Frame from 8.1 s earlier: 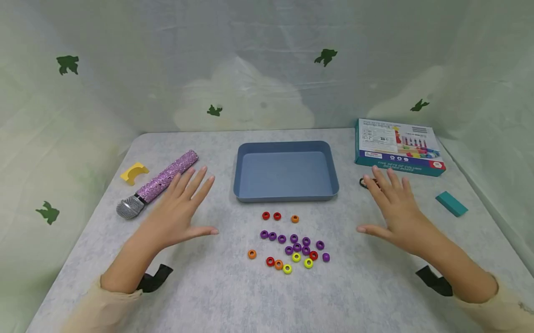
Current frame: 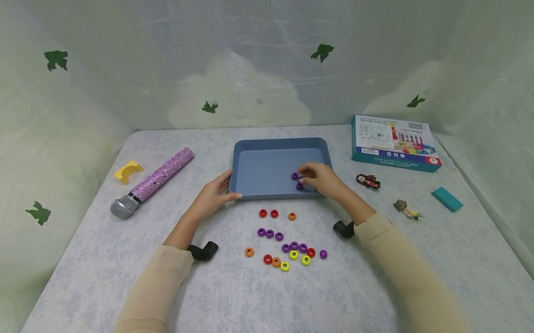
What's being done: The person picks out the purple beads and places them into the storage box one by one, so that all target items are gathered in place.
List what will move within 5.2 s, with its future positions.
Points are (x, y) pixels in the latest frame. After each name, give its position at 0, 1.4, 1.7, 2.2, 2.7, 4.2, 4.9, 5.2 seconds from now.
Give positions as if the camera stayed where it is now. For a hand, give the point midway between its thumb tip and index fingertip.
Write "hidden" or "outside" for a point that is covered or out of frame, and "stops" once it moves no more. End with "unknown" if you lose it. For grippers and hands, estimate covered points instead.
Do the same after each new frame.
purple bead: (324, 254) (319, 236) (310, 189) (303, 171) (302, 174) (306, 168) stops
purple bead: (303, 248) (303, 248) (303, 248) (303, 248) (303, 248) (304, 220) (300, 177) (302, 179)
right hand: (290, 177) (309, 236) (302, 190) (294, 169) (292, 171) (294, 222) (294, 177) (293, 180)

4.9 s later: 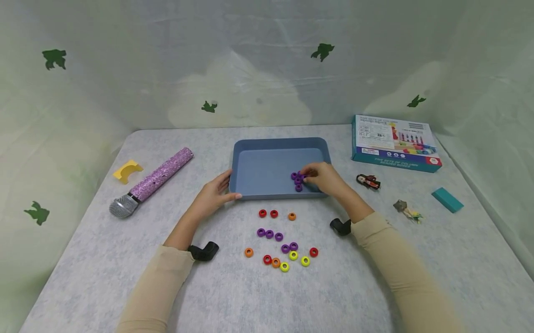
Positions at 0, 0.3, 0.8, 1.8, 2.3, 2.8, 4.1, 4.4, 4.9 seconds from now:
purple bead: (294, 246) (294, 246) (294, 246) (295, 218) (301, 168) (300, 174) stops
purple bead: (279, 237) (279, 237) (279, 237) (279, 237) (279, 237) (279, 237) (279, 236) (282, 216) (300, 167)
right hand: (294, 177) (293, 180) (285, 203) (287, 218) (293, 168) (291, 174) (268, 237) (273, 216) (291, 167)

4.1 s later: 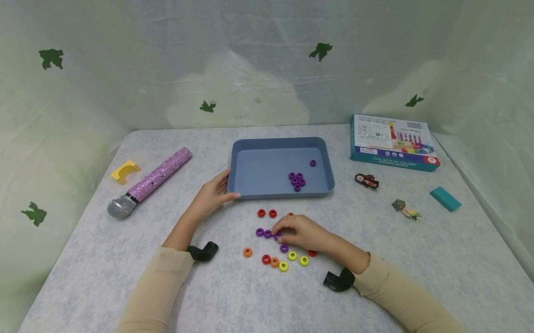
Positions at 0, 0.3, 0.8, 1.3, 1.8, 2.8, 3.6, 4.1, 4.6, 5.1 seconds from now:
purple bead: (278, 236) (281, 215) (299, 167) (295, 171) stops
purple bead: (285, 248) (285, 248) (285, 248) (285, 248) (285, 248) (284, 228) (289, 166) (288, 170) stops
right hand: (267, 237) (272, 216) (289, 167) (287, 169) (279, 190) (275, 228) (280, 166) (279, 167) (266, 205) (257, 236)

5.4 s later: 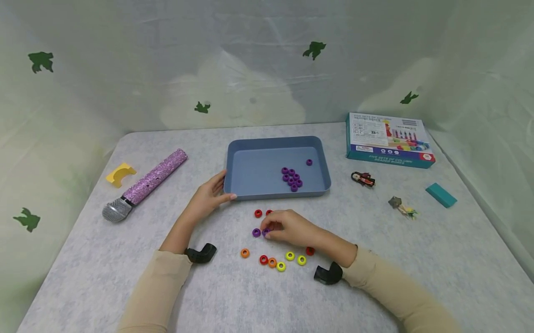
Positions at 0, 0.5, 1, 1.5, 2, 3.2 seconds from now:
purple bead: (266, 233) (274, 172) stops
purple bead: (256, 232) (256, 232) (256, 232) (256, 232) (256, 232) (288, 162)
right hand: (256, 232) (265, 173) (267, 169) (262, 167) (248, 226) (279, 162)

